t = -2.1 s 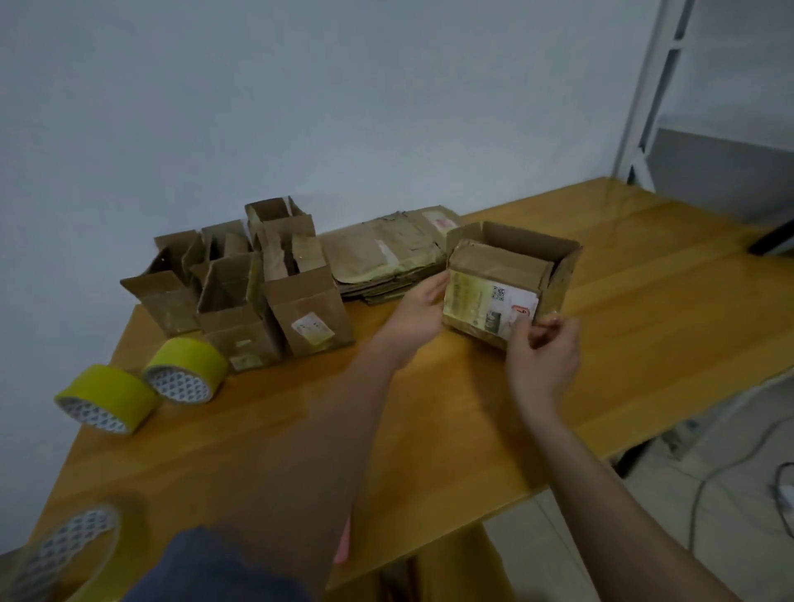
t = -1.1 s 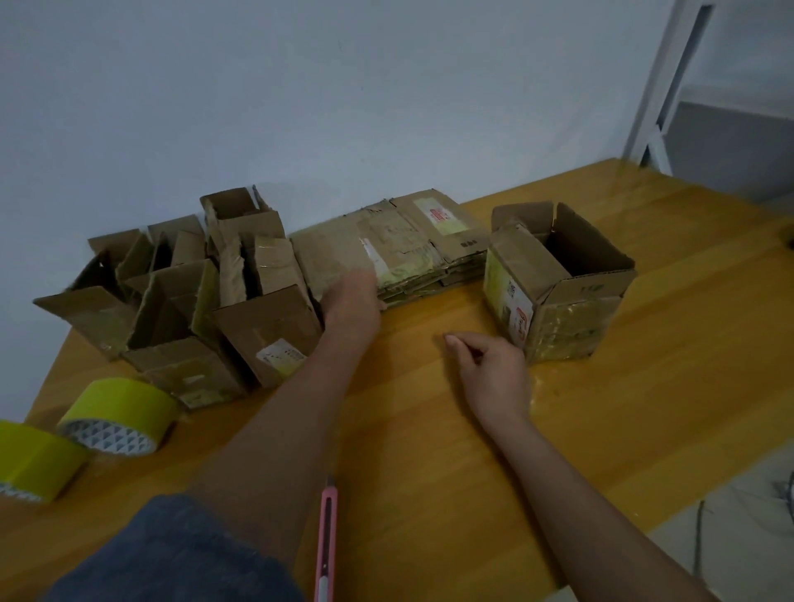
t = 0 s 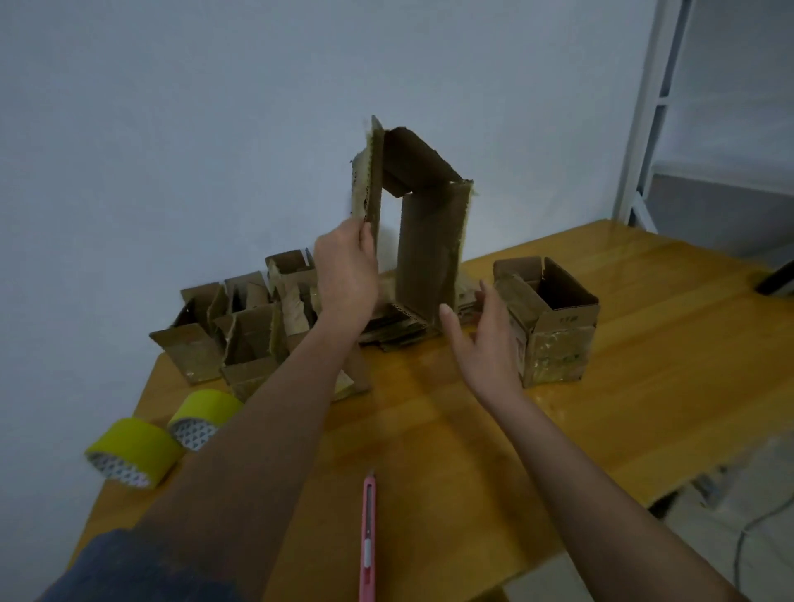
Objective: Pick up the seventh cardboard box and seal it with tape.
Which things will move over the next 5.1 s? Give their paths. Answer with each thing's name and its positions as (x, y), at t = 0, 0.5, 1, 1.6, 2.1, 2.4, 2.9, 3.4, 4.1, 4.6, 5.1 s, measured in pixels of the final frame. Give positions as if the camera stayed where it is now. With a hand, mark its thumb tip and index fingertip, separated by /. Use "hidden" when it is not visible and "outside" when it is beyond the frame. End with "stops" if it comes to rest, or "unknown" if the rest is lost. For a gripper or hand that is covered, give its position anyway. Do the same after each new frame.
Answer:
larger cardboard box with white label strip: (413, 223) (434, 285) (329, 491) (144, 556) (128, 528) (132, 540) (202, 514) (232, 497) (288, 464) (263, 464) (338, 460)
left hand: (361, 223)/(369, 229) (326, 236)/(332, 235) (88, 349)/(169, 311) outside (55, 444)/(16, 431) (92, 438)/(32, 410) (97, 437)/(20, 401) (122, 437)/(84, 376) (203, 401)/(232, 384) (156, 419)/(196, 393) (258, 429)/(283, 409)
right hand: (443, 304)/(480, 276) (554, 307)/(526, 308) (497, 366)/(487, 390) (253, 355)/(245, 333) (257, 338)/(257, 298) (242, 437)/(238, 390) (316, 368)/(320, 407) (321, 367)/(343, 289) (376, 322)/(350, 346) (349, 336)/(327, 357) (397, 354)/(384, 369)

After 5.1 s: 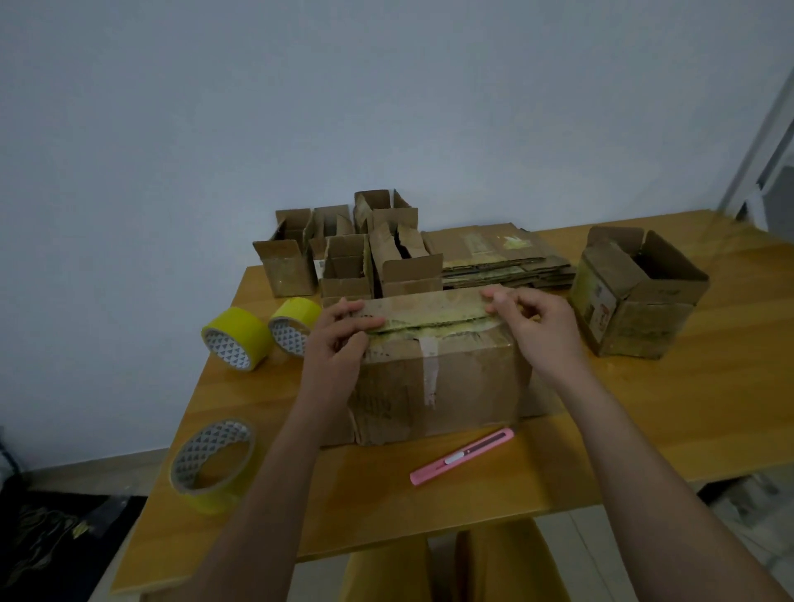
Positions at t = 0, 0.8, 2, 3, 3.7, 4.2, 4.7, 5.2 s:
larger cardboard box with white label strip: (434, 366) (421, 361) (423, 363) (451, 365) stops
yellow tape roll: (295, 325) (298, 320) (288, 327) (440, 227) (438, 268) (454, 267) (467, 258) (450, 253)
left hand: (360, 331)/(385, 318) (325, 321)/(317, 338) (283, 326)/(298, 324) (396, 220)/(409, 248) (403, 244)/(406, 284) (412, 236)/(437, 259) (458, 286)/(439, 255) (427, 273)/(427, 255)
right hand: (497, 288)/(481, 300) (431, 313)/(431, 311) (431, 309)/(430, 306) (498, 244)/(482, 267) (531, 286)/(531, 251) (517, 290)/(535, 271) (511, 290)/(533, 280) (525, 281)/(542, 275)

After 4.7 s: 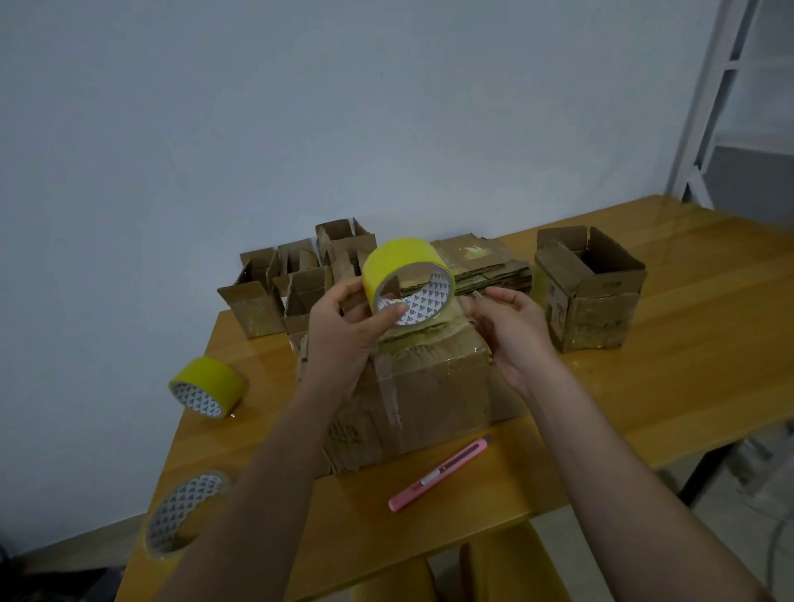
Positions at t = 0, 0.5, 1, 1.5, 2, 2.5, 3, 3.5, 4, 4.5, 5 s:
larger cardboard box with white label strip: (412, 385) (412, 385) (410, 390) (409, 391) (408, 394) (398, 396) (393, 395) (394, 393) (384, 398) (387, 395) (401, 386)
yellow tape roll: (408, 283) (391, 281) (418, 300) (413, 302) (414, 304) (410, 297) (361, 310) (297, 351) (288, 349) (308, 339) (315, 338)
left hand: (405, 310)/(384, 283) (374, 302)/(373, 284) (405, 322)/(395, 293) (403, 320)/(396, 301) (406, 318)/(397, 299) (397, 314)/(387, 301) (339, 315)/(336, 309) (299, 333)/(289, 316) (296, 339)/(274, 312) (318, 367)/(308, 352) (309, 367)/(304, 357)
right hand: (462, 305)/(483, 292) (474, 295)/(489, 287) (480, 328)/(485, 327) (466, 329)/(472, 334) (502, 335)/(506, 336) (462, 328)/(456, 303) (464, 331)/(447, 300) (460, 327)/(443, 307) (435, 348)/(416, 321) (415, 339)/(410, 333) (398, 337)/(397, 327)

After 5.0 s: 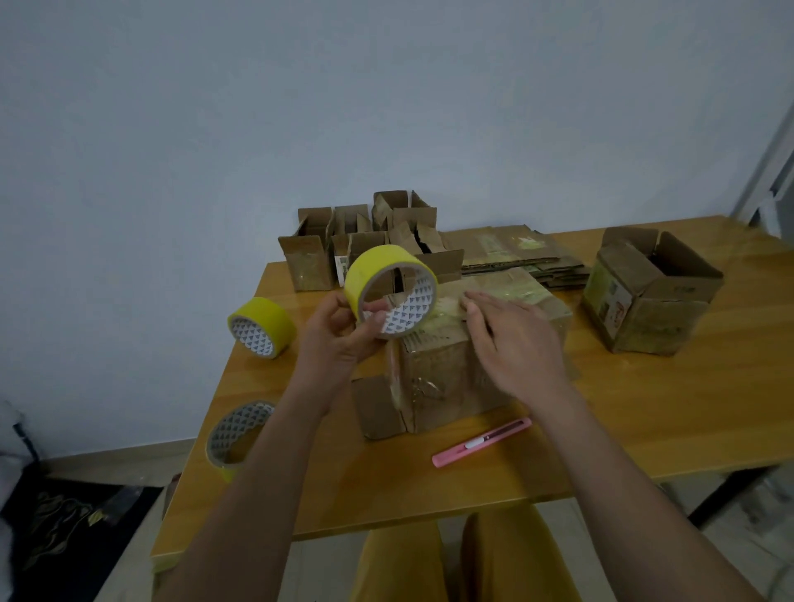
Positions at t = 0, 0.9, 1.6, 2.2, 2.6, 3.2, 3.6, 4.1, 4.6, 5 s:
larger cardboard box with white label strip: (465, 350) (461, 349) (470, 351) (481, 346) (484, 331) (480, 341) stops
yellow tape roll: (391, 290) (358, 322) (374, 374) (399, 408) (407, 407) (409, 407) (406, 408) (407, 407) (400, 407) (399, 406)
pink utility knife: (481, 442) (481, 442) (481, 442) (481, 442) (481, 442) (481, 442) (466, 452) (583, 422) (491, 391) (502, 409)
left hand: (384, 316)/(375, 307) (347, 339)/(336, 337) (365, 333)/(363, 358) (421, 355)/(417, 359) (432, 359)/(424, 361) (422, 355)/(419, 360) (413, 358)/(417, 359) (420, 352)/(420, 353) (416, 354)/(414, 355) (413, 348)/(413, 349)
right hand: (471, 303)/(462, 296) (449, 308)/(433, 306) (420, 342)/(436, 314) (458, 351)/(453, 307) (436, 334)/(454, 325) (566, 334)/(555, 356) (512, 432)/(487, 423) (511, 403)/(514, 388) (455, 375)/(449, 358) (466, 394)/(461, 392)

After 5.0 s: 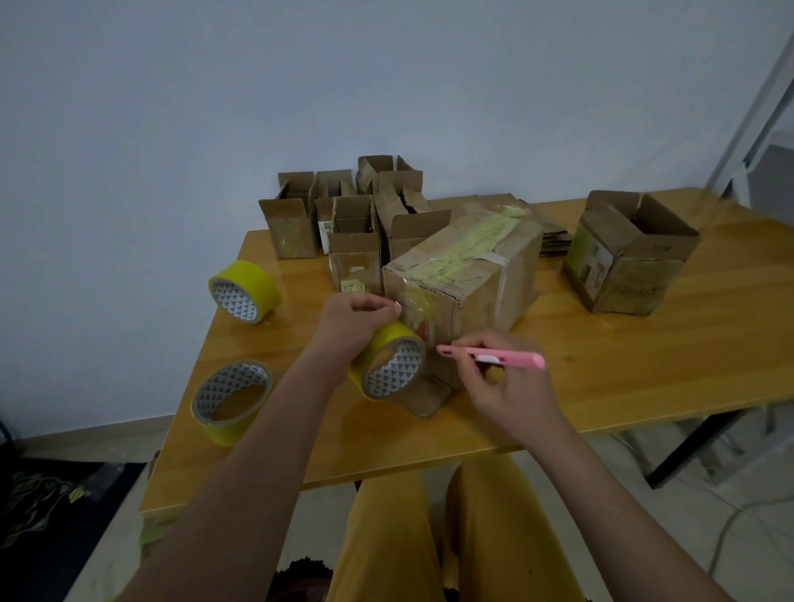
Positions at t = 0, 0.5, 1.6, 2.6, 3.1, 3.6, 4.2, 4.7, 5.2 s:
yellow tape roll: (388, 361) (393, 365) (354, 371) (339, 375) (326, 388) (342, 391) (377, 405) stops
pink utility knife: (490, 356) (553, 369) (523, 370) stops
left hand: (402, 304)/(401, 306) (410, 315)/(410, 313) (379, 332)/(376, 326) (356, 408)/(333, 335) (310, 368)/(360, 337) (322, 384)/(368, 327) (443, 236)/(417, 250) (438, 262)/(395, 248) (431, 261)/(432, 267)
right hand: (455, 344)/(450, 344) (550, 352)/(551, 333) (418, 284)/(437, 268) (369, 350)/(375, 367) (398, 400)/(409, 425) (431, 400)/(451, 379) (482, 266)/(459, 266) (505, 228)/(489, 236) (509, 223)/(510, 208)

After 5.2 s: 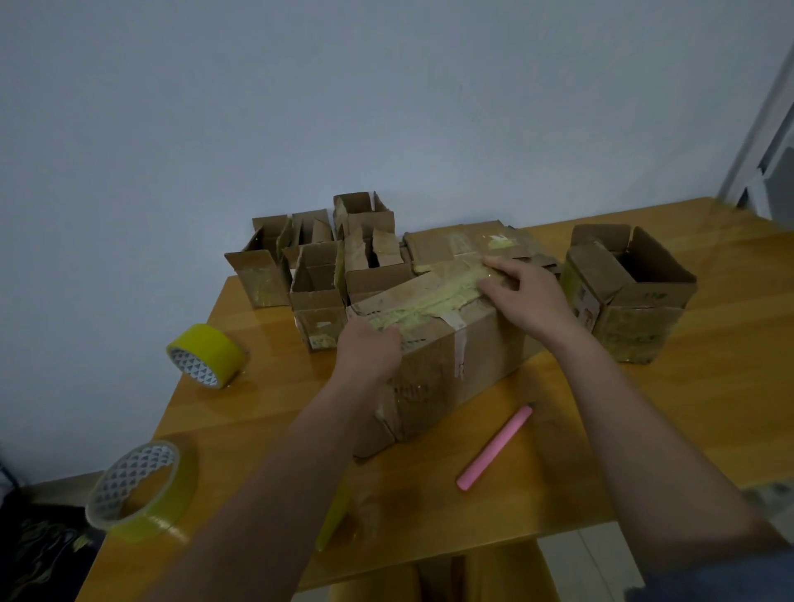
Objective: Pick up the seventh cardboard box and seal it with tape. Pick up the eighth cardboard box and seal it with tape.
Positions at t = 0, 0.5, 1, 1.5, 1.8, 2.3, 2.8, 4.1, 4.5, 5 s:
larger cardboard box with white label strip: (444, 344) (443, 347) (442, 343) (451, 330) (481, 310) (482, 272) (521, 267) (605, 265) (603, 318) (642, 286)
left hand: (391, 324)/(391, 332) (392, 324)/(398, 344) (391, 327)/(389, 346) (398, 336)/(388, 335) (411, 336)/(396, 323) (372, 291)/(376, 247) (376, 237)/(378, 247) (655, 357)/(517, 255) (588, 359)/(556, 289) (583, 335)/(586, 295)
right hand: (477, 275)/(481, 255) (480, 273)/(493, 269) (496, 267)/(494, 275) (528, 283)/(520, 267) (589, 247)/(566, 245) (641, 226)/(589, 244) (673, 235)/(679, 201) (721, 266)/(715, 242) (656, 292)/(681, 281) (705, 327)/(738, 317)

